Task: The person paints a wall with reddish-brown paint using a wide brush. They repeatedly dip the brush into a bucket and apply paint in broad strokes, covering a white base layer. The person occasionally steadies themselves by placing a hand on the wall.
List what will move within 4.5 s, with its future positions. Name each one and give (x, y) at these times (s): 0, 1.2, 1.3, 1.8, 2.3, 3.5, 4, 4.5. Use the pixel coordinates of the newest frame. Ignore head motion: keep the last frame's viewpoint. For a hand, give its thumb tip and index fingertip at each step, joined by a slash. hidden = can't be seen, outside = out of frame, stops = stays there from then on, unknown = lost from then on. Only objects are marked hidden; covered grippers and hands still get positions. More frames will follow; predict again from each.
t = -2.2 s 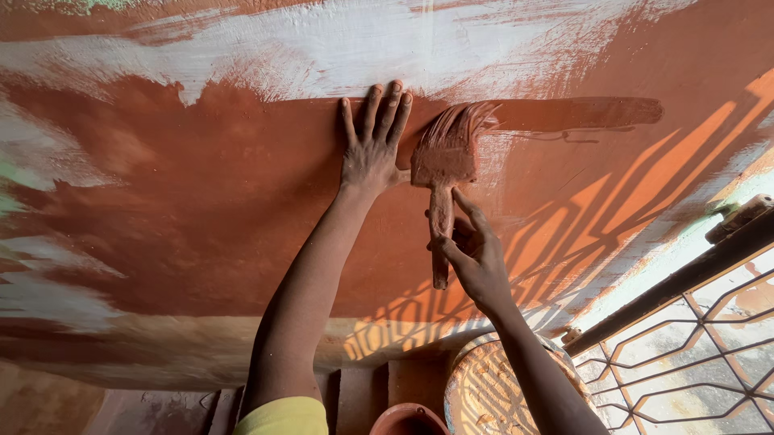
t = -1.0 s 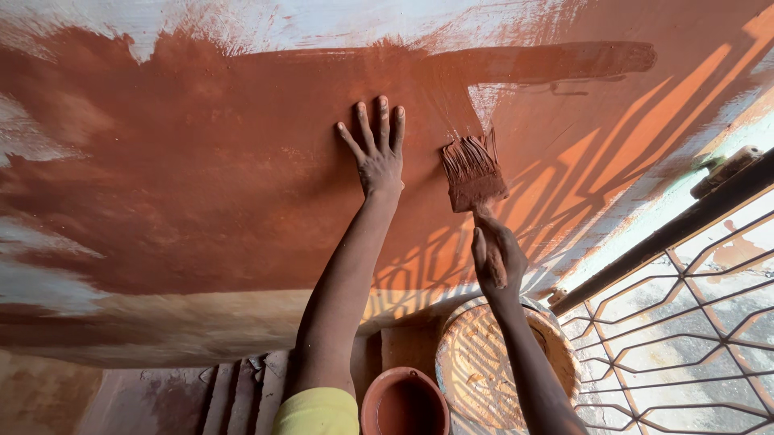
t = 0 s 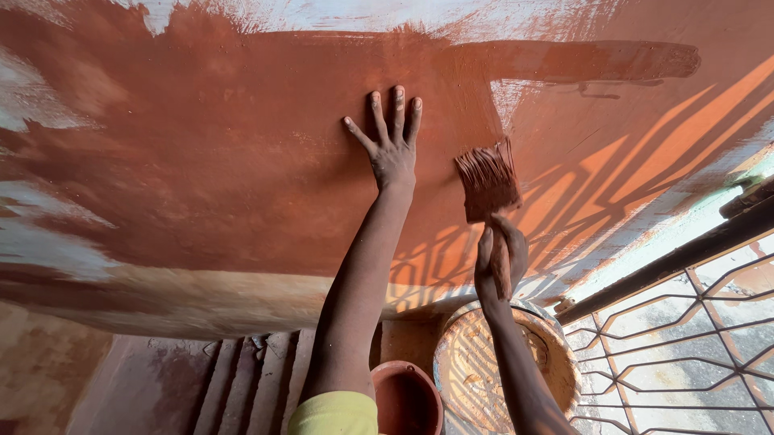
wide paint brush: (495, 217) (460, 162) (466, 171) (475, 251) (471, 194) (568, 174) (489, 173) (448, 184)
left hand: (391, 154)/(416, 96) (401, 155)/(422, 102) (407, 145)/(423, 99) (398, 159)/(427, 111) (398, 166)/(426, 117) (405, 171)/(422, 72) (402, 170)/(425, 81) (401, 150)/(427, 75)
right hand: (488, 229)/(496, 217) (450, 188)/(460, 175) (456, 195)/(466, 183) (468, 259)/(478, 250) (459, 207)/(473, 196) (538, 205)/(552, 185) (479, 210)/(487, 192) (441, 214)/(450, 195)

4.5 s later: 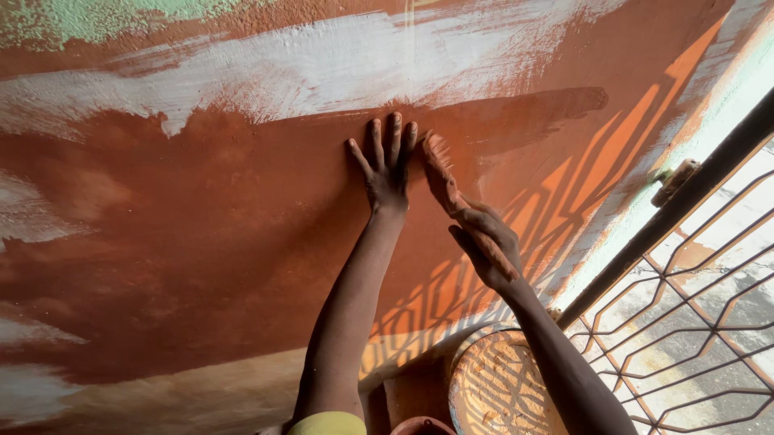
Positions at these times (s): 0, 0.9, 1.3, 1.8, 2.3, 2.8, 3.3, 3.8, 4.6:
wide paint brush: (457, 204) (538, 180) (495, 192) (605, 165) (647, 156) (568, 177) (615, 173) (451, 215) (466, 198)
left hand: (397, 190)/(411, 125) (393, 190)/(416, 127) (398, 201)/(412, 125) (449, 191)/(466, 128) (492, 167)/(482, 110) (474, 143)/(483, 109) (476, 167)/(479, 108) (378, 201)/(395, 120) (380, 204)/(395, 122)
right hand: (457, 230)/(461, 212) (533, 200)/(539, 186) (493, 212)/(498, 198) (593, 180)/(613, 165) (658, 169)/(677, 158) (564, 195)/(582, 172) (604, 181)/(628, 168) (453, 234)/(459, 207) (465, 219)/(472, 193)

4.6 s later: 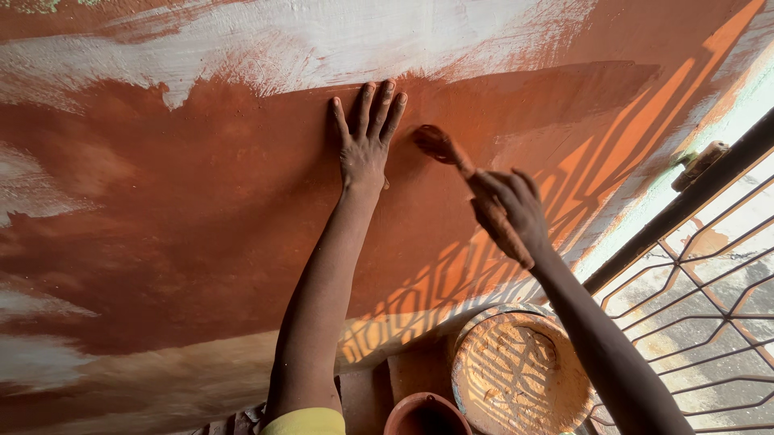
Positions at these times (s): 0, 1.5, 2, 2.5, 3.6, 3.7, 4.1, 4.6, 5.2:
wide paint brush: (474, 180) (502, 154) (468, 167) (689, 131) outside (721, 121) (749, 119) (662, 131) (587, 154)
left hand: (383, 184)/(401, 96) (386, 182)/(408, 98) (381, 186)/(404, 98) (385, 186)/(404, 94) (548, 158)/(578, 63) (551, 152)/(579, 58) (473, 156)/(490, 69) (386, 176)/(410, 84) (363, 154)/(406, 94)
right hand: (472, 203)/(481, 175) (497, 178)/(508, 148) (471, 193)/(482, 162) (668, 136)/(693, 126) (767, 126)/outside (707, 138)/(730, 120) (732, 124)/(769, 104) (651, 133)/(670, 116) (566, 163)/(588, 144)

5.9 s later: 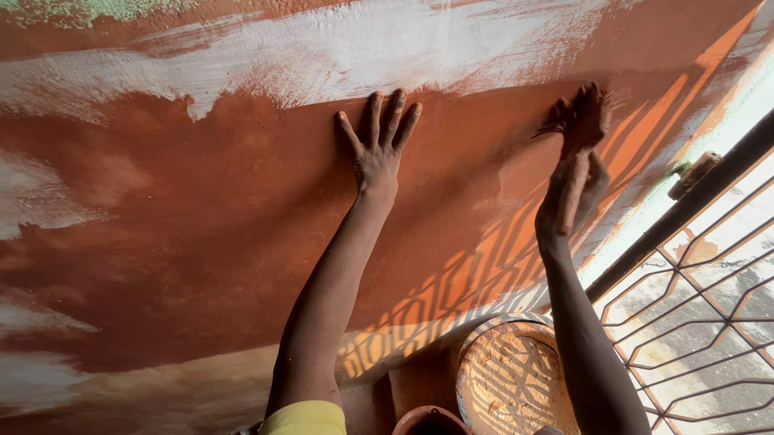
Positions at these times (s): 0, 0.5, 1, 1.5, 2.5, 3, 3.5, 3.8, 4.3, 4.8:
wide paint brush: (580, 152) (624, 128) (604, 140) (580, 165) (544, 159) (509, 159) (573, 149) (486, 168) (428, 166) (285, 177)
left hand: (369, 159)/(417, 104) (372, 154)/(419, 103) (372, 165)/(419, 106) (394, 189)/(421, 98) (457, 160)/(452, 89) (371, 197)/(377, 113) (369, 198)/(378, 114) (369, 195)/(378, 111) (464, 236)/(433, 164) (310, 212)/(291, 188)
right hand: (557, 162)/(581, 149) (601, 138)/(626, 122) (599, 149)/(609, 131) (578, 183)/(585, 160) (539, 188)/(551, 163) (500, 180)/(515, 158) (558, 158)/(578, 142) (490, 192)/(494, 167) (426, 191)/(437, 155) (425, 193)/(431, 150)

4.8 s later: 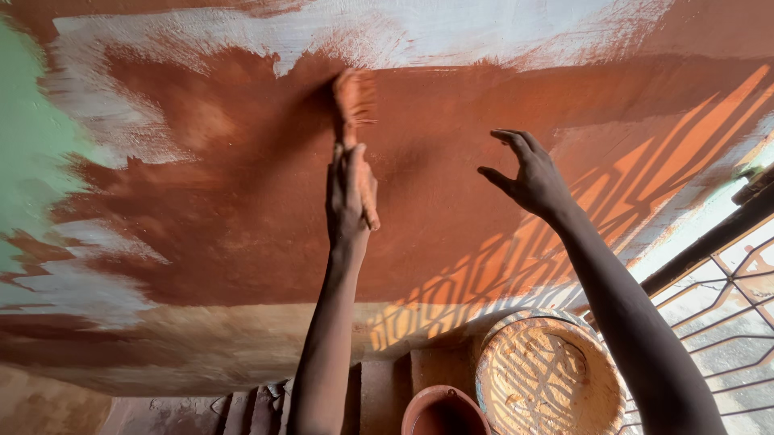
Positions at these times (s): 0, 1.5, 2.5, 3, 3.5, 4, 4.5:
wide paint brush: (352, 141) (479, 137) (342, 145) (425, 139) (424, 149) (503, 153) (654, 150)
left hand: (369, 178)/(357, 152) (479, 167)/(486, 152) (354, 155)/(353, 141) (425, 169)/(431, 155) (444, 180)/(433, 149) (491, 182)/(486, 138) (484, 157)/(496, 115)
right hand: (482, 176)/(494, 134) (536, 111)/(527, 54) (551, 102)/(525, 60) (515, 147)/(527, 56) (461, 216)/(477, 161) (490, 180)/(502, 151) (640, 161)/(660, 144)

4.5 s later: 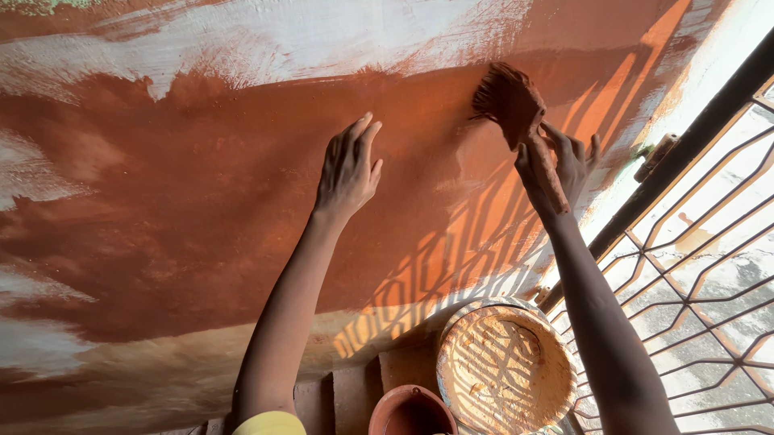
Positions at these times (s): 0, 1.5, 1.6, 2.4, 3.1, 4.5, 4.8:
wide paint brush: (532, 137) (481, 171) (596, 119) (660, 118) (523, 128) (591, 135) (556, 137)
left hand: (380, 162)/(375, 122) (416, 166)/(426, 72) stops
right hand: (523, 149)/(536, 131) (485, 181)/(498, 154) (584, 134)/(590, 121) (641, 117)/(655, 106) (524, 146)/(526, 127) (583, 128)/(602, 116) (537, 146)/(555, 126)

